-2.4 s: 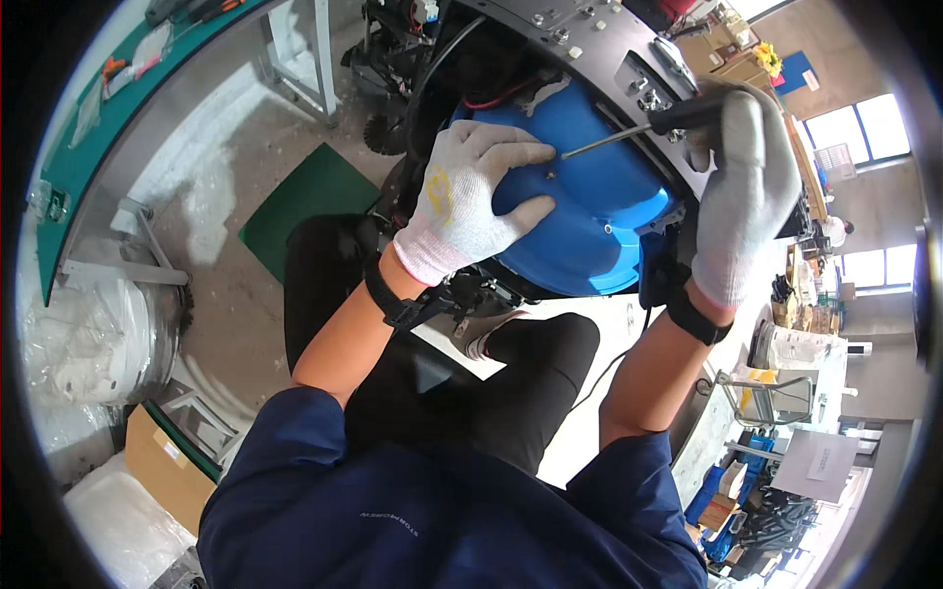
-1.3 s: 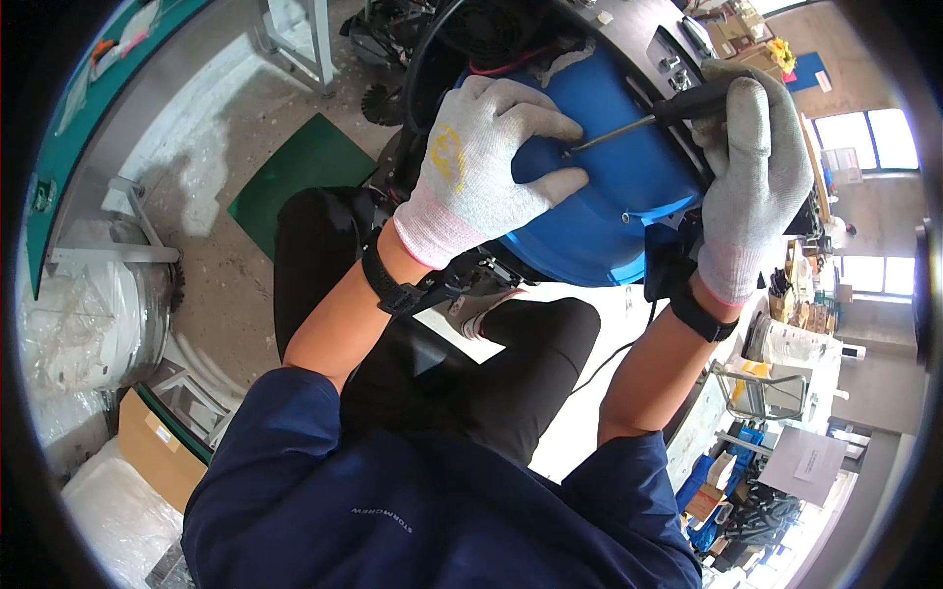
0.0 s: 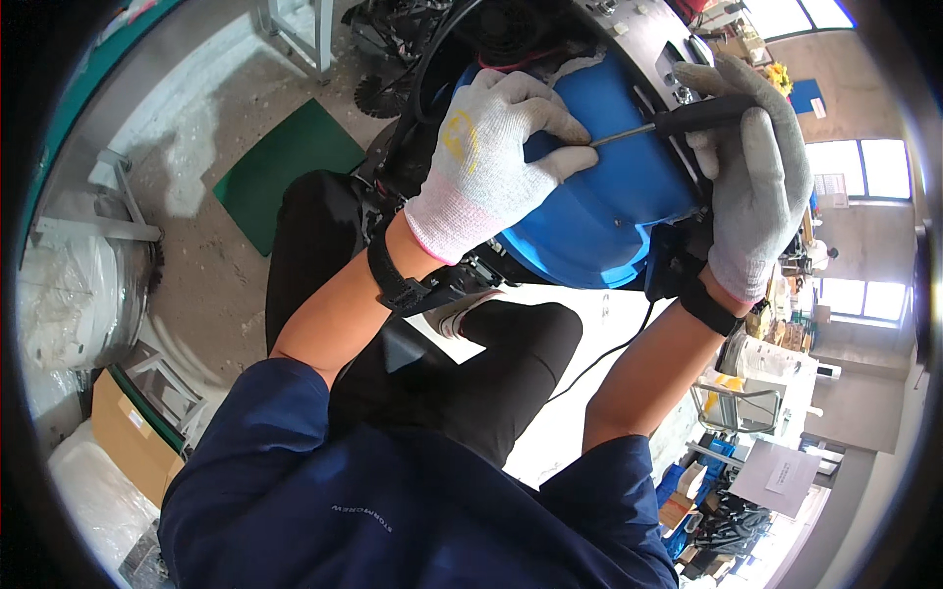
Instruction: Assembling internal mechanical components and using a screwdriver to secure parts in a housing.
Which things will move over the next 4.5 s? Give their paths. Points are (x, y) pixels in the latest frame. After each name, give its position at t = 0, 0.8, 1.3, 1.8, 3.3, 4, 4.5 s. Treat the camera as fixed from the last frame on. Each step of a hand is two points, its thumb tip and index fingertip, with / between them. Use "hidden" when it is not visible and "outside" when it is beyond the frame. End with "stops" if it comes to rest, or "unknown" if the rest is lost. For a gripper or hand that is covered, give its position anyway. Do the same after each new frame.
left hand: (568, 149)/(564, 134) (547, 175)/(547, 144) (549, 175)/(549, 144) (547, 177)/(555, 142) (542, 170)/(553, 143) stops
right hand: (758, 115)/(724, 59) (739, 94)/(720, 44) (756, 90)/(715, 35) (748, 95)/(715, 46) (759, 91)/(704, 36) (768, 94)/(706, 42) (722, 88)/(711, 73)

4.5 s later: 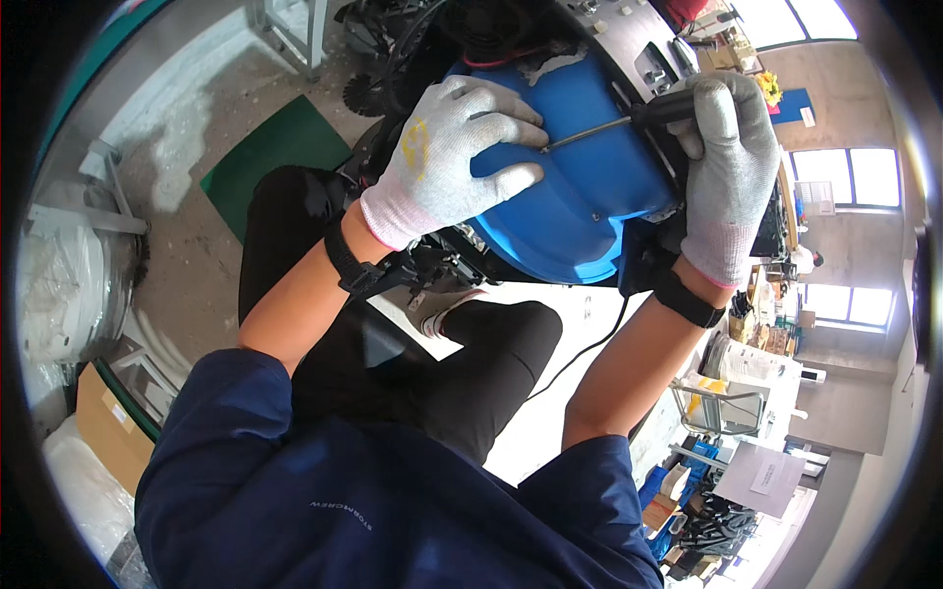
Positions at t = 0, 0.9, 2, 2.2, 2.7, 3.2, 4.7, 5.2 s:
right hand: (702, 86)/(693, 72) (698, 73)/(690, 45) (685, 74)/(691, 31) (716, 85)/(700, 30) (698, 83)/(696, 45) (719, 85)/(688, 46) (682, 92)/(691, 80) (731, 87)/(693, 43)

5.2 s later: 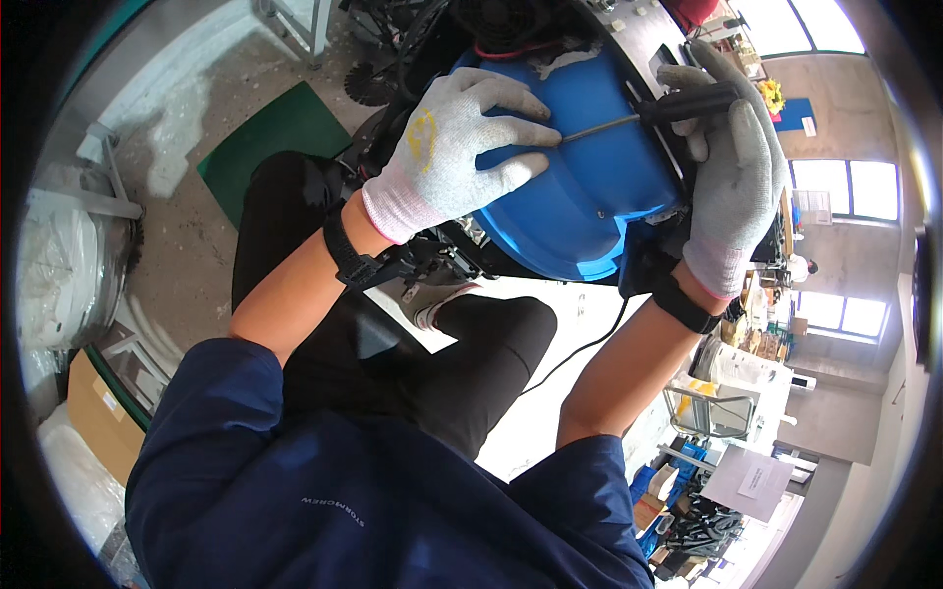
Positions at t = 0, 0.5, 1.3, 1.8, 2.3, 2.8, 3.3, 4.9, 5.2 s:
right hand: (741, 93)/(705, 48) (716, 86)/(696, 87) (691, 91)/(693, 55) (754, 104)/(698, 49) (711, 83)/(695, 68) (728, 92)/(700, 59) (697, 78)/(698, 61) (704, 87)/(702, 47) (737, 93)/(704, 38)

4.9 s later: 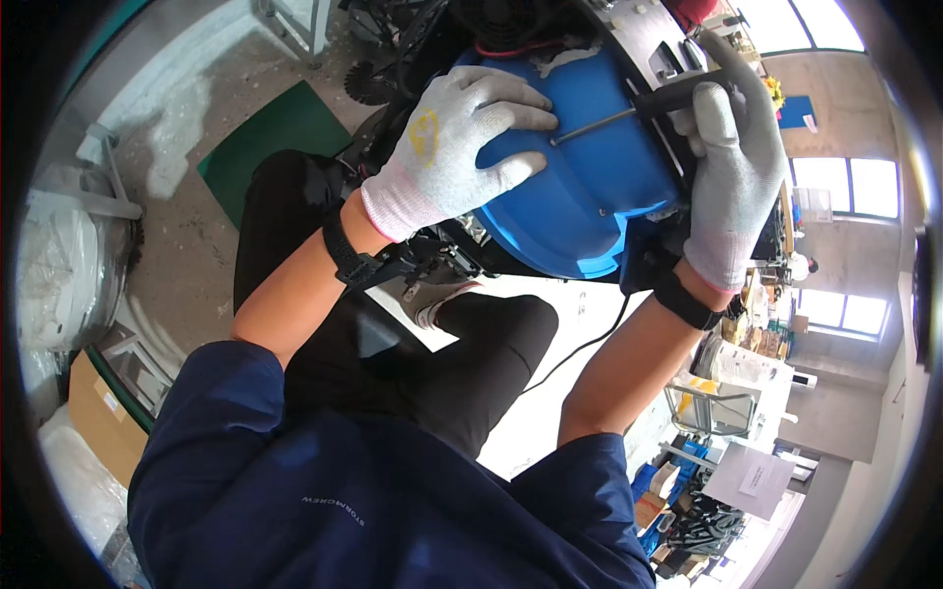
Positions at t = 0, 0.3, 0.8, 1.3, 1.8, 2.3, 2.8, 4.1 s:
right hand: (707, 85)/(705, 45) (740, 91)/(707, 36) (704, 85)/(707, 59) (739, 103)/(707, 37) (712, 78)/(711, 38) (691, 78)/(699, 57) (710, 80)/(707, 35) (704, 75)/(705, 51)

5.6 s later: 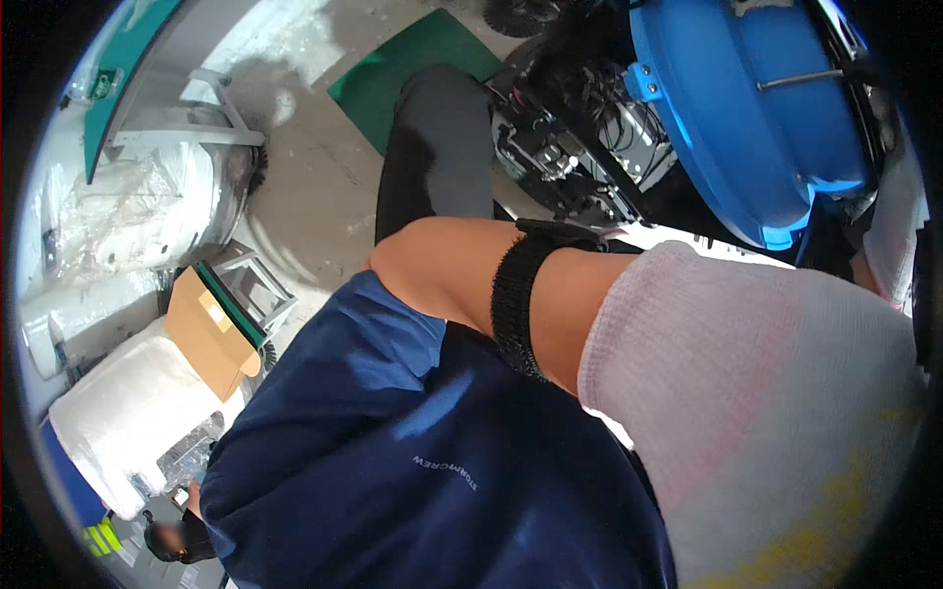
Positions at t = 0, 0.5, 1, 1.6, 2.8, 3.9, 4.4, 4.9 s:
left hand: (781, 472)/(814, 451) (784, 462)/(815, 441) (773, 438)/(804, 420) (720, 103)/(729, 64) (711, 68)/(723, 63) stops

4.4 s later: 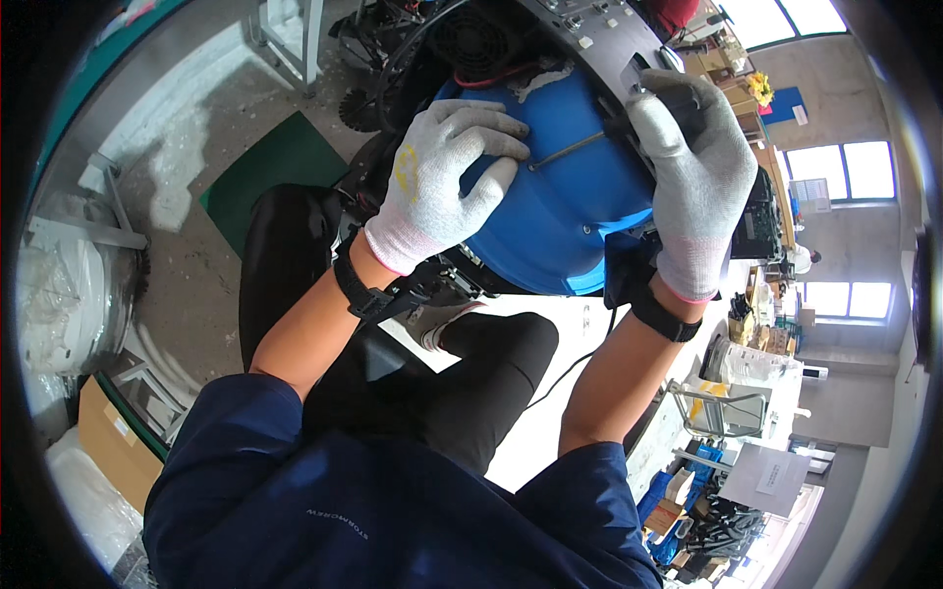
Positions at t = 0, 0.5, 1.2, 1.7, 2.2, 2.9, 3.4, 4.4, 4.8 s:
black-handled screwdriver: (614, 130) (610, 132) (612, 138) (611, 140) (620, 136) (619, 134) (614, 128) (596, 129) (616, 137)
left hand: (504, 160)/(515, 153) (507, 158)/(514, 151) (503, 163)/(517, 145) (533, 171)/(524, 156) (527, 161)/(524, 151) (509, 157)/(525, 153) (501, 146)/(522, 141) (485, 152)/(507, 146) (477, 149)/(495, 141)
right hand: (631, 92)/(645, 82) (632, 99)/(647, 100) (616, 90)/(631, 99) (610, 88)/(622, 107) (652, 101)/(644, 86) (654, 97)/(642, 81) (648, 94)/(641, 89) (605, 90)/(628, 121) (649, 106)/(647, 124)

